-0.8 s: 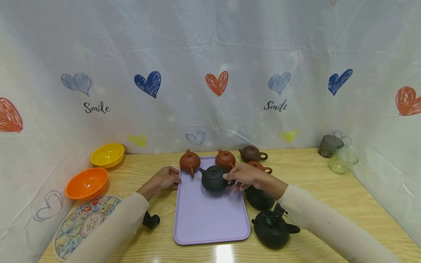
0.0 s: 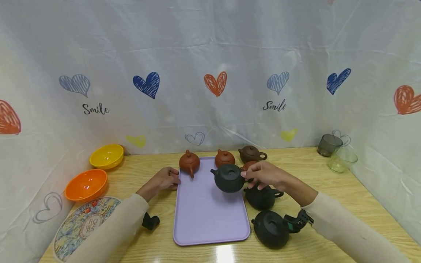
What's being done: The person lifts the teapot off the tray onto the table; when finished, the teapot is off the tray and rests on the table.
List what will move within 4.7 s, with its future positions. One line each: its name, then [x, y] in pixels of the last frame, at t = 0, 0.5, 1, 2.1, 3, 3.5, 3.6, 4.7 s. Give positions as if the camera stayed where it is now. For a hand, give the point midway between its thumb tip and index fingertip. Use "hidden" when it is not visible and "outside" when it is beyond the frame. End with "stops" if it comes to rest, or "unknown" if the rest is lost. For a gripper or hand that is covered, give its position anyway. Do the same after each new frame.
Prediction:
black clay teapot: [229, 178] [245, 173] [263, 166] [281, 158] [280, 163] stops
right hand: [243, 178] [259, 172] [278, 164] [294, 155] [291, 156] [288, 155] [288, 155] [279, 144]

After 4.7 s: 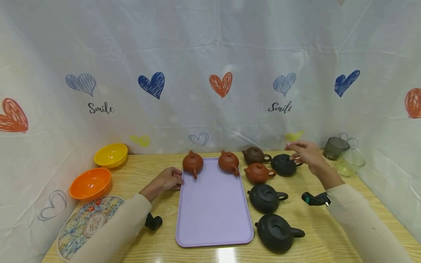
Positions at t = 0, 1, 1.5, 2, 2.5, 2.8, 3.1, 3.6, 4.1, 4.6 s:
red clay teapot: [193, 164] [193, 164] [193, 164] [192, 163] [192, 163] [194, 162] [195, 162] [199, 160] [205, 161] [212, 167]
right hand: [285, 146] [210, 159] [193, 173] [193, 175] [194, 173] [196, 169] [199, 169] [205, 167] [213, 168] [222, 176]

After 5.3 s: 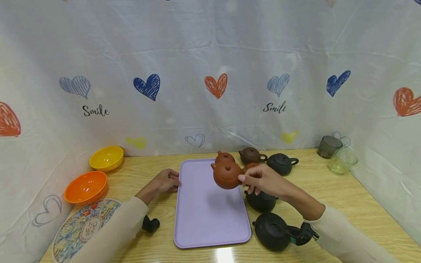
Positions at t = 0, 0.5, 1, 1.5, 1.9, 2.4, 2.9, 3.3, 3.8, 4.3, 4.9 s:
red clay teapot: [227, 175] [248, 178] [268, 177] [281, 178] [288, 179] [292, 184] [289, 183] [289, 183] [289, 184] [290, 184] [292, 181]
right hand: [240, 184] [262, 185] [282, 183] [295, 183] [303, 184] [306, 187] [303, 185] [302, 185] [302, 186] [303, 187] [301, 167]

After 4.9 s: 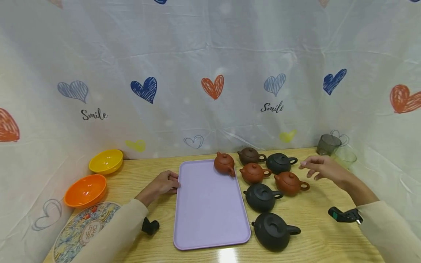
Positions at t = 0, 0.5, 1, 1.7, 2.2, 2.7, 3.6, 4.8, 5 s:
red clay teapot: [224, 164] [224, 164] [224, 164] [219, 164] [219, 164] [217, 163] [219, 164] [282, 186] [291, 193]
right hand: [300, 166] [253, 159] [231, 156] [224, 160] [225, 172] [224, 169] [229, 164] [297, 187] [307, 194]

